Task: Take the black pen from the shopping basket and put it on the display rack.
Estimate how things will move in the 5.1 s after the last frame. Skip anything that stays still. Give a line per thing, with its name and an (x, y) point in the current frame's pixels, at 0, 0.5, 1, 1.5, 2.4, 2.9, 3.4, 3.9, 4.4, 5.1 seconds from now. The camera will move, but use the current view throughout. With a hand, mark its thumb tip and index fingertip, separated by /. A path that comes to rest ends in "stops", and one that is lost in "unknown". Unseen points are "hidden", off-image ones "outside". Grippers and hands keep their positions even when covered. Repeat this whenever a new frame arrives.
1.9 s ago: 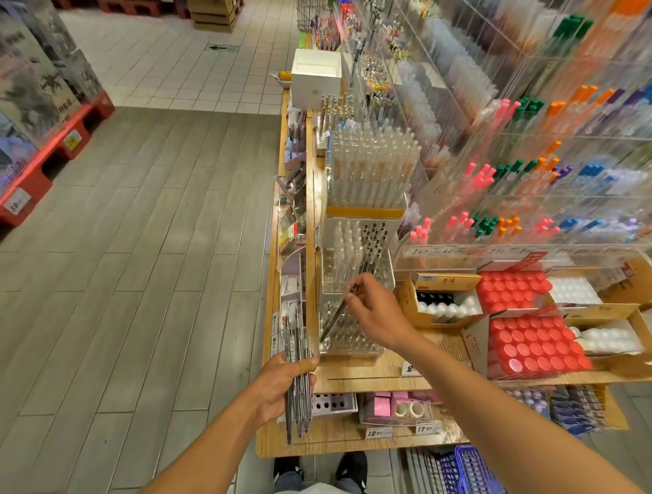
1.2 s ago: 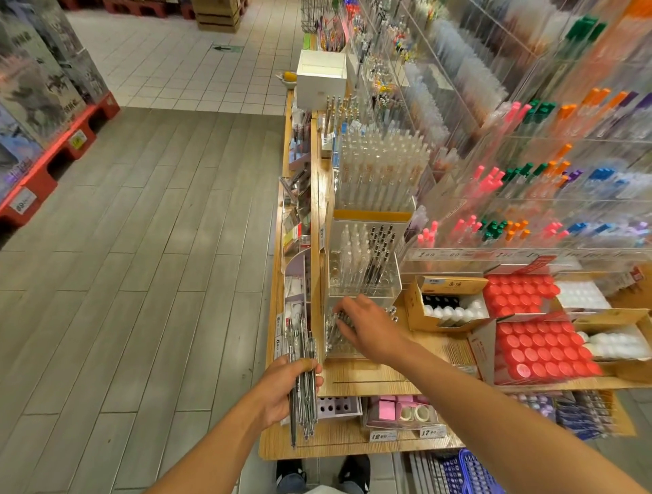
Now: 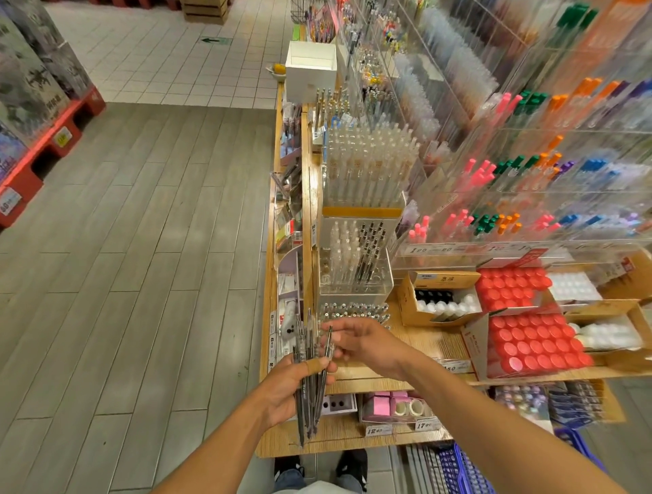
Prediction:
bunch of black pens: (307, 383) (318, 386) (321, 395) (329, 393) (330, 392) (322, 394) (320, 391) (328, 386) (327, 385) (320, 386)
black pen: (325, 365) (390, 330) (387, 339) hidden hidden hidden hidden hidden hidden hidden
black pen: hidden hidden hidden hidden (354, 361) (383, 332) (376, 338) hidden hidden hidden
black pen: hidden hidden hidden hidden hidden hidden hidden hidden (340, 373) (381, 330)
left hand: (332, 366)/(338, 361) (340, 365)/(336, 365) (342, 379)/(339, 373) (353, 382)/(340, 373) (358, 376)/(355, 373) (343, 378)/(333, 368) (339, 371)/(325, 361) (350, 365)/(343, 358) (350, 357)/(348, 356) (341, 359)/(327, 358)
right hand: (331, 338)/(322, 330) (406, 311)/(407, 312) (388, 336)/(394, 338) (384, 340)/(391, 336) (371, 322)/(366, 320) (386, 320)/(382, 312) (379, 333)/(377, 328) (350, 340)/(341, 333) (346, 337)/(343, 342) (392, 312)/(394, 312)

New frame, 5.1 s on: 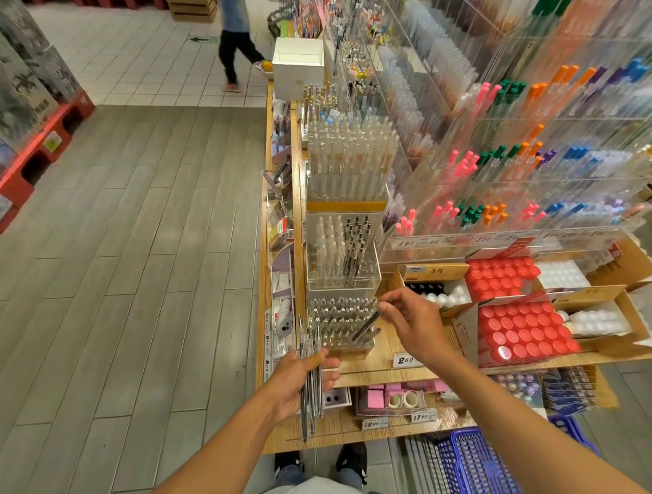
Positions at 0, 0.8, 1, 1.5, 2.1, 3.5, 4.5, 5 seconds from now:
bunch of black pens: (311, 381) (305, 389) (306, 387) (311, 382) (304, 386) (304, 385) (309, 379) (290, 379)
black pen: (368, 323) (355, 333) hidden hidden hidden hidden hidden hidden
black pen: hidden hidden hidden (322, 370) (354, 334) (349, 328) hidden hidden
black pen: hidden hidden hidden hidden hidden hidden (319, 367) (341, 326)
left hand: (330, 353)/(318, 353) (322, 358)/(323, 357) (324, 356)/(317, 355) (333, 357)/(326, 350) (322, 363)/(322, 355) (319, 354)/(323, 350) (331, 348)/(331, 342) (302, 348)/(306, 349)
right hand: (379, 305)/(380, 305) (356, 330)/(358, 327) (357, 328)/(358, 326) (328, 336)/(336, 336) (364, 307)/(368, 304) (351, 327)/(348, 323) (321, 335)/(325, 342) (355, 300)/(354, 297)

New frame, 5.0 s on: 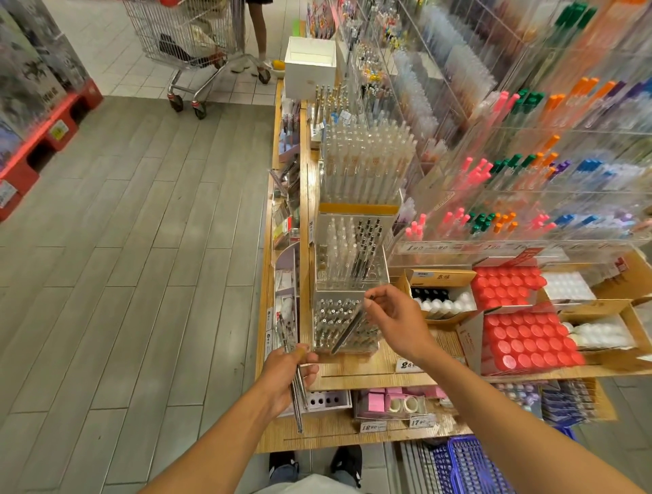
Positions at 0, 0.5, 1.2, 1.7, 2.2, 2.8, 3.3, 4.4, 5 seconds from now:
bunch of black pens: (294, 379) (301, 380) (305, 376) (314, 381) (305, 383) (297, 378) (301, 375) (316, 383) (299, 381)
black pen: hidden hidden hidden (328, 364) (341, 336) (347, 326) hidden hidden hidden
black pen: hidden hidden hidden hidden hidden hidden hidden (324, 356) (340, 324)
left hand: (307, 349)/(310, 349) (313, 357)/(316, 353) (321, 359)/(323, 350) (338, 356)/(341, 343) (319, 349)/(330, 344) (308, 346)/(319, 340) (314, 350)/(323, 340) (335, 356)/(343, 353) (286, 341)/(298, 352)
right hand: (364, 303)/(363, 300) (355, 326)/(355, 318) (349, 337)/(349, 336) (333, 328)/(333, 326) (356, 304)/(356, 301) (347, 324)/(351, 323) (339, 328)/(335, 324) (329, 322)/(330, 326) (350, 302)/(351, 304)

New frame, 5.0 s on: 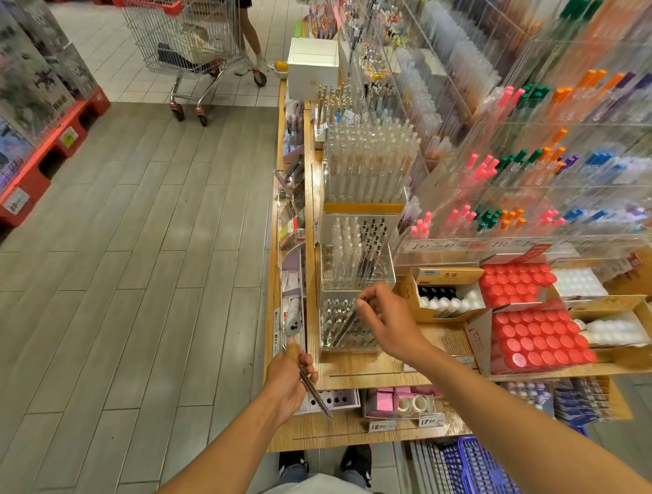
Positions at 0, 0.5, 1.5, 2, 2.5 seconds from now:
bunch of black pens: (307, 381) (303, 365) hidden hidden hidden
left hand: (293, 341)/(306, 352) (286, 333)/(296, 337) (319, 341)/(326, 337) (330, 338)/(332, 331) (329, 337)/(331, 330)
right hand: (356, 302)/(357, 304) (340, 324)/(342, 324) (375, 338)/(375, 324) (385, 338)/(383, 330) (383, 339)/(383, 327)

